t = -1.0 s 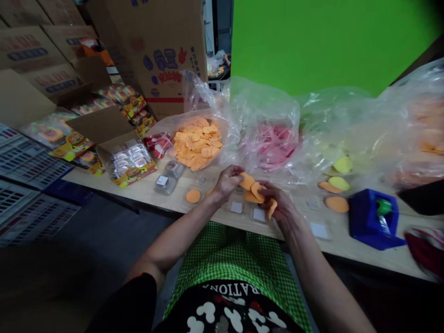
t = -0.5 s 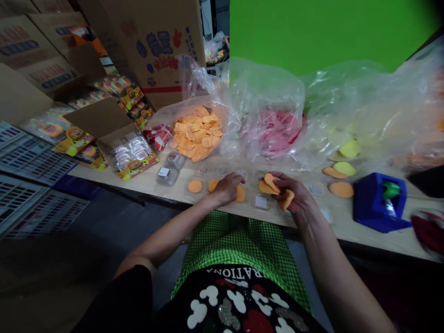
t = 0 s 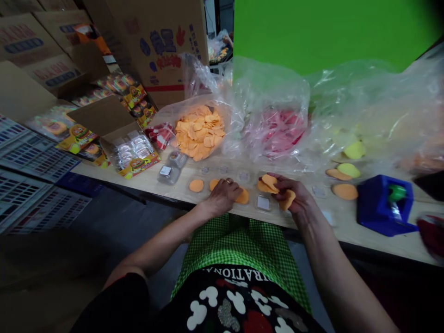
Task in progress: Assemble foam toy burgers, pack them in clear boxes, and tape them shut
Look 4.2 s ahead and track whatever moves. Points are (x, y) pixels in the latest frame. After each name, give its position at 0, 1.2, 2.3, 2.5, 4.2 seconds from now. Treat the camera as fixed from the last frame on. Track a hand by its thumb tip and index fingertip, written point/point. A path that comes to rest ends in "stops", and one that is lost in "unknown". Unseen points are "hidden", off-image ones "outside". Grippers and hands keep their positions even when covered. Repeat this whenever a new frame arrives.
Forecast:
orange foam bun slice: (269, 182) (266, 203) (261, 201) stops
orange foam bun slice: (264, 188) (305, 187) (299, 208) (294, 204) (294, 204)
orange foam bun slice: (288, 199) (324, 207) (353, 214) (338, 207) (333, 222)
left hand: (233, 197)/(238, 197) (257, 202)/(266, 202) (282, 209)/(285, 213) (298, 209)/(308, 206) (328, 219)/(336, 219)
right hand: (276, 187)/(270, 175) (311, 188)/(310, 178) (347, 191)/(344, 181) (333, 183)/(333, 178) (352, 234)/(337, 217)

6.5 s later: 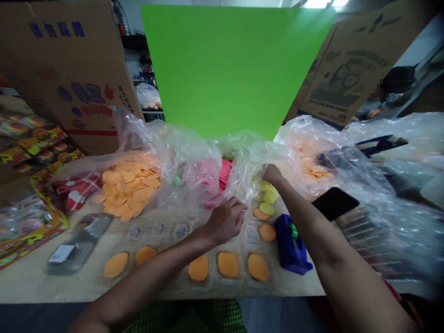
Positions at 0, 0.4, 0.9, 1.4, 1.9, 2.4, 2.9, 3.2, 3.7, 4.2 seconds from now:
yellow foam slice: hidden hidden (194, 225) (117, 252) (118, 260) (115, 263) stops
yellow foam slice: hidden hidden (202, 229) (185, 242) (167, 257) (145, 260) stops
yellow foam slice: hidden hidden (208, 227) (191, 242) (172, 257) (178, 251) (178, 249) (176, 262) (176, 263) (172, 260)
yellow foam slice: hidden hidden (210, 227) (191, 245) (171, 264) (176, 261) (180, 249) (200, 258) (204, 262) (198, 269)
left hand: (242, 213)/(248, 211) (237, 213)/(240, 210) (187, 228)/(189, 220) (108, 256)/(116, 243) (105, 257)/(112, 250) (139, 255)/(144, 251) (170, 255)/(174, 242) (170, 260)/(177, 251) (161, 268)/(172, 265) (184, 294)/(194, 274)

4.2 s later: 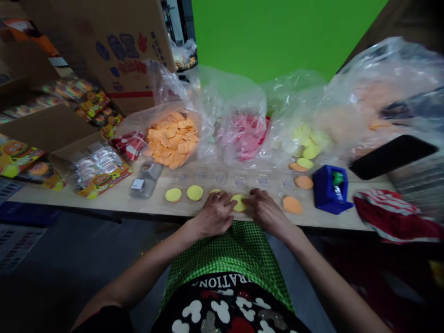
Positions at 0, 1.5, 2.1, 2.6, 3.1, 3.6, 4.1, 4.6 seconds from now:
yellow foam slice: (305, 163) (309, 164) (278, 189) (264, 201) stops
left hand: (230, 215)/(237, 204) (303, 163)/(298, 154) (279, 184)/(284, 179) (256, 199)/(263, 201) (254, 213)/(266, 208) (176, 209)/(173, 199) (201, 177)/(207, 166) (234, 138)/(233, 141)
right hand: (257, 211)/(243, 206) (304, 202)/(300, 200) (314, 222)/(299, 209) (313, 220)/(302, 205) (281, 214)/(271, 198) (224, 211)/(217, 196) (277, 145)/(274, 142) (279, 138)/(277, 139)

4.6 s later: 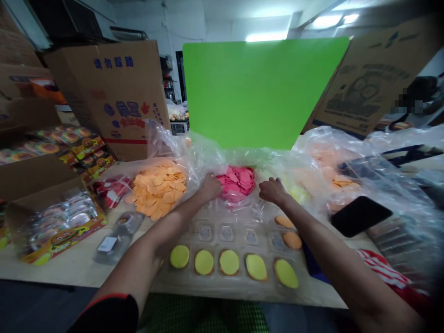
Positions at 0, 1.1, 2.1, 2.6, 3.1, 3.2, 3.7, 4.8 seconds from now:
red foam slice: hidden hidden hidden (212, 206) (135, 241) (153, 256) (141, 270) hidden
bunch of red foam slices: hidden hidden (255, 196) (239, 198) (212, 238) (211, 236) (212, 236) (215, 238)
left hand: (222, 188)/(221, 190) (227, 197)/(230, 199) (249, 193)/(249, 194) (214, 201)/(215, 198) (150, 236)/(150, 235) (156, 257)/(161, 256) (134, 272)/(141, 262) (161, 283)/(162, 257)

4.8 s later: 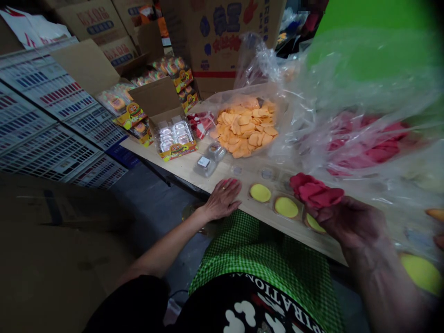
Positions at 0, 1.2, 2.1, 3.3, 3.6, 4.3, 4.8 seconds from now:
red foam slice: hidden (268, 188) (265, 191) (260, 185) (261, 188) (257, 186) (255, 185)
bunch of red foam slices: (316, 191) (329, 203) (326, 201) (311, 204) (311, 205) (330, 199) (346, 207)
left hand: (240, 204)/(243, 187) (270, 180)/(270, 183) (269, 205)/(269, 190) (259, 187)/(260, 187) (261, 199)/(264, 191) (265, 209)/(264, 185) (338, 203)/(335, 195)
right hand: (338, 201)/(321, 177) (353, 204)/(336, 189) (352, 202)/(335, 187) (326, 202)/(314, 194) (328, 204)/(316, 192) (361, 202)/(334, 185) (362, 208)/(348, 191)

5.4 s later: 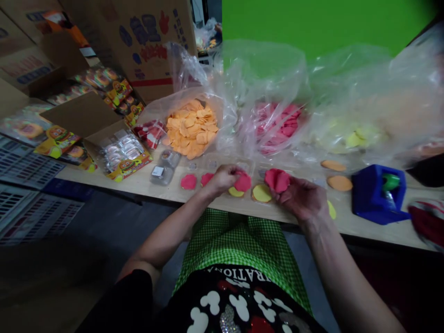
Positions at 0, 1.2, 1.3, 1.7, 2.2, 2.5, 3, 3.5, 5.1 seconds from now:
red foam slice: (242, 182) hidden hidden (230, 182) stops
red foam slice: hidden hidden hidden (280, 176) (274, 178) (265, 185) (263, 186) (269, 196) (269, 196)
bunch of red foam slices: (277, 180) (269, 177) (269, 177) (279, 184) (294, 194) (304, 200) hidden hidden (299, 194)
left hand: (239, 177)/(246, 173) (246, 204)/(242, 182) (245, 200)/(242, 179) (270, 177)/(271, 173) (263, 170)/(270, 166) (260, 178)/(265, 173) (260, 179)/(268, 177) (253, 182)/(258, 180) (309, 183)/(302, 189)
right hand: (291, 180)/(285, 170) (283, 175)/(274, 168) (285, 175)/(275, 168) (289, 178)/(280, 171) unknown

